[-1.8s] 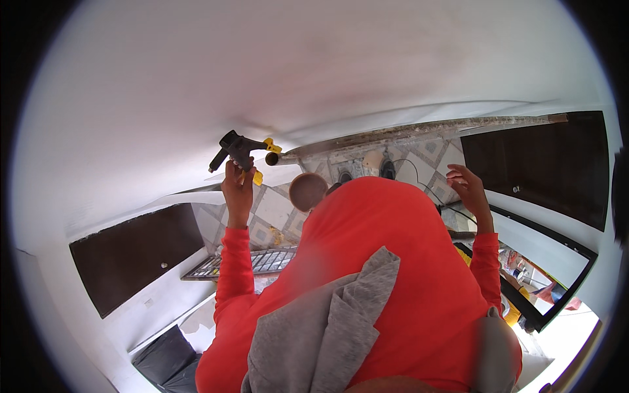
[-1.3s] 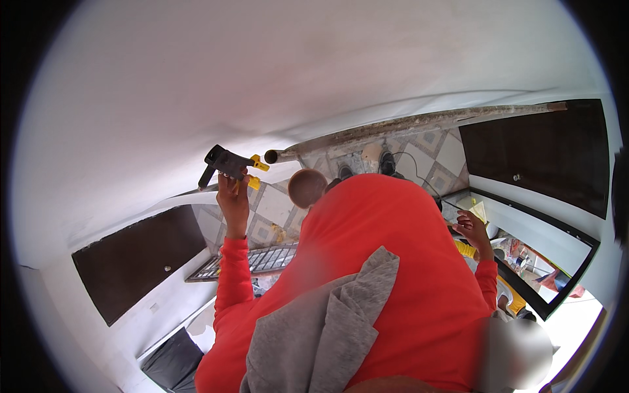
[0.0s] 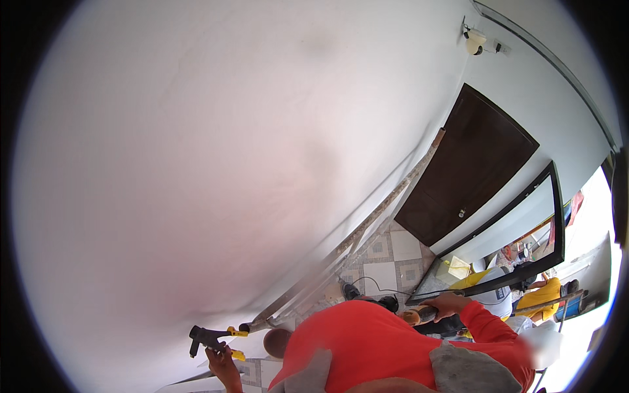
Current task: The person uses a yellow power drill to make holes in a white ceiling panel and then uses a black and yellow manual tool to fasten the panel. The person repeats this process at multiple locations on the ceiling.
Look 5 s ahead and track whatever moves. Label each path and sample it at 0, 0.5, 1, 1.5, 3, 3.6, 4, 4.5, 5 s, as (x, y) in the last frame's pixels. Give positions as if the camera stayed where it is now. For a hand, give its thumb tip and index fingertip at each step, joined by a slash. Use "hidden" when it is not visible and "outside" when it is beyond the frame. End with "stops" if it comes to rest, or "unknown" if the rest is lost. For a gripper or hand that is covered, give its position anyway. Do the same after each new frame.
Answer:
yellow corded power drill: (417, 315) (414, 308) (433, 309) (437, 302) (432, 318) (422, 231) (451, 147) (452, 103) (450, 57)
black and yellow hand riveter: (210, 338) (210, 334) (213, 327) (208, 338) (243, 334) (243, 335) (243, 335) hidden hidden
left hand: (226, 348)/(215, 342) (226, 338)/(216, 334) (231, 337)/(220, 333) (231, 344)/(217, 337) (248, 338)/(242, 333) (258, 374)/(250, 368) (287, 261)/(287, 235) (422, 4)/outside (432, 12)/outside
right hand: (435, 323)/(419, 304) (432, 312)/(415, 297) (441, 316)/(428, 299) (445, 314)/(428, 297) (455, 323)/(443, 306) (433, 261)/(428, 238) (469, 174)/(436, 156) (460, 120)/(441, 107) (460, 72)/(440, 60)

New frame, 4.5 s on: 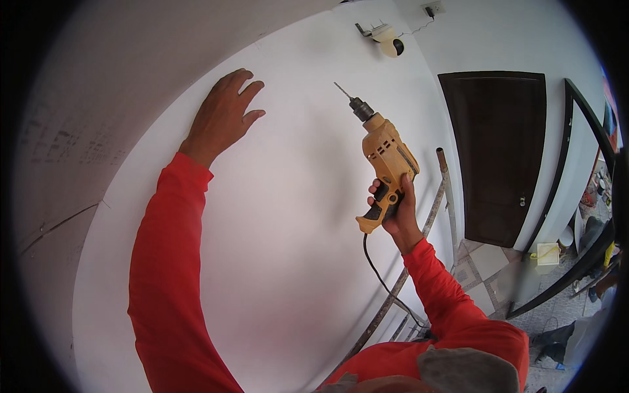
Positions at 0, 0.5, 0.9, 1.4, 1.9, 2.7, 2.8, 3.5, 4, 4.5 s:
yellow corded power drill: (387, 157) (357, 102) (346, 112) (347, 105) (351, 116) (336, 96) (337, 97) (344, 103) (406, 190) (455, 267)
left hand: (255, 110)/(256, 84) (295, 81)/(290, 53) (290, 81)/(291, 51) (294, 67)/(294, 39) (312, 109)/(308, 79) (289, 80)/(289, 50) (288, 81)/(289, 51) (287, 77)/(287, 50) (306, 63)/(297, 42) (188, 353)/outside
right hand: (405, 172)/(381, 170) (377, 110)/(351, 114) (364, 120)/(337, 126) (366, 114)/(338, 121) (371, 123)/(346, 130) (356, 104)/(327, 112) (356, 104)/(327, 112) (364, 112)/(337, 118) (428, 202)/(399, 204) (474, 280)/(445, 277)

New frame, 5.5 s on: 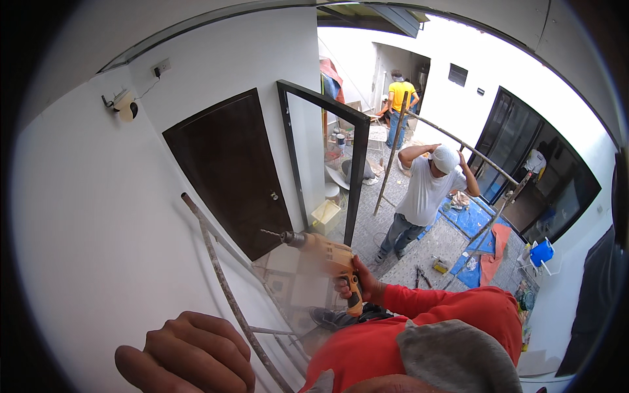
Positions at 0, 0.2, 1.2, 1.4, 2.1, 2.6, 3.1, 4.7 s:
yellow corded power drill: (332, 258) (339, 261) (402, 242) (436, 249) (443, 238) (419, 174) (418, 139) (404, 132)
left hand: outside (180, 346)/(201, 291) (268, 321)/(259, 315) (264, 326)/(258, 321) (280, 331)/(274, 327) (317, 243)/(311, 233) (368, 122)/(350, 108) (376, 17)/(384, 12)
right hand: (356, 255)/(330, 271) (365, 259)/(337, 275) (414, 259)/(398, 257) (439, 267)/(425, 265) (446, 259)/(432, 254) (429, 193)/(411, 190) (432, 150)/(414, 148) (421, 140)/(401, 139)

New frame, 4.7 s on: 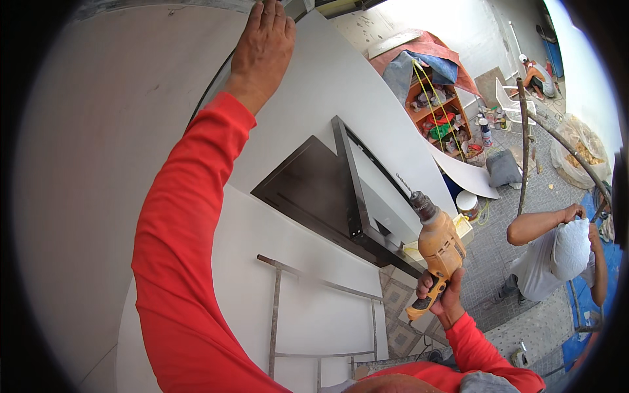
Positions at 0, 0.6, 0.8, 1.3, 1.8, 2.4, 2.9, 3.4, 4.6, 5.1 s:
yellow corded power drill: (439, 250) (420, 223) (389, 174) (328, 97) (311, 82) (302, 79) (306, 77) (310, 74) (315, 72) (310, 75)
left hand: (279, 43)/(281, 18) (236, 16)/(240, 7) (229, 19)/(240, 5) (220, 24)/(234, 3) (218, 21)/outside (224, 18)/outside (236, 15)/outside outside outside outside
right hand: (467, 269)/(427, 264) (452, 244)/(410, 241) (419, 193)/(381, 198) (357, 99)/(316, 114) (334, 84)/(298, 97) (324, 80)/(289, 94) (327, 78)/(293, 92) (330, 73)/(298, 89) (330, 66)/(303, 81) (326, 70)/(299, 87)

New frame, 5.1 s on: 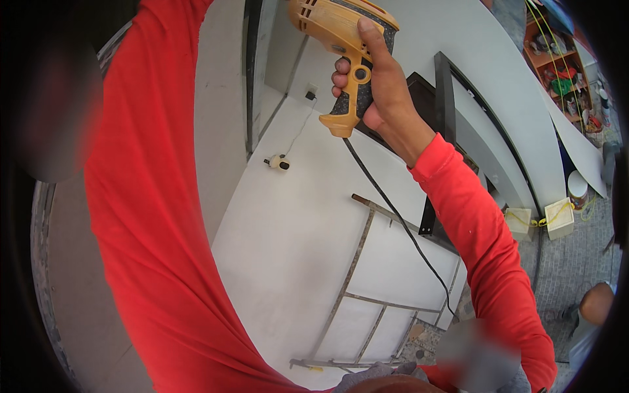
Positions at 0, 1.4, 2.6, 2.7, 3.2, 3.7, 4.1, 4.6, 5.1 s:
right hand: (363, 22)/(339, 47) (357, 26)/(336, 48) (364, 24)/(335, 50) (365, 24)/(335, 49) (364, 23)/(334, 43) (366, 18)/(335, 42) (365, 20)/(331, 48) (359, 23)/(327, 52) (348, 26)/(326, 50)

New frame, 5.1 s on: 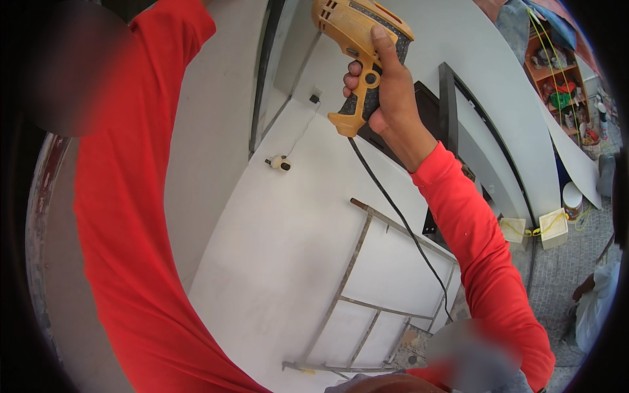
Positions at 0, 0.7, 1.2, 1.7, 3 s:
right hand: (379, 30)/(351, 51) (386, 27)/(353, 49) stops

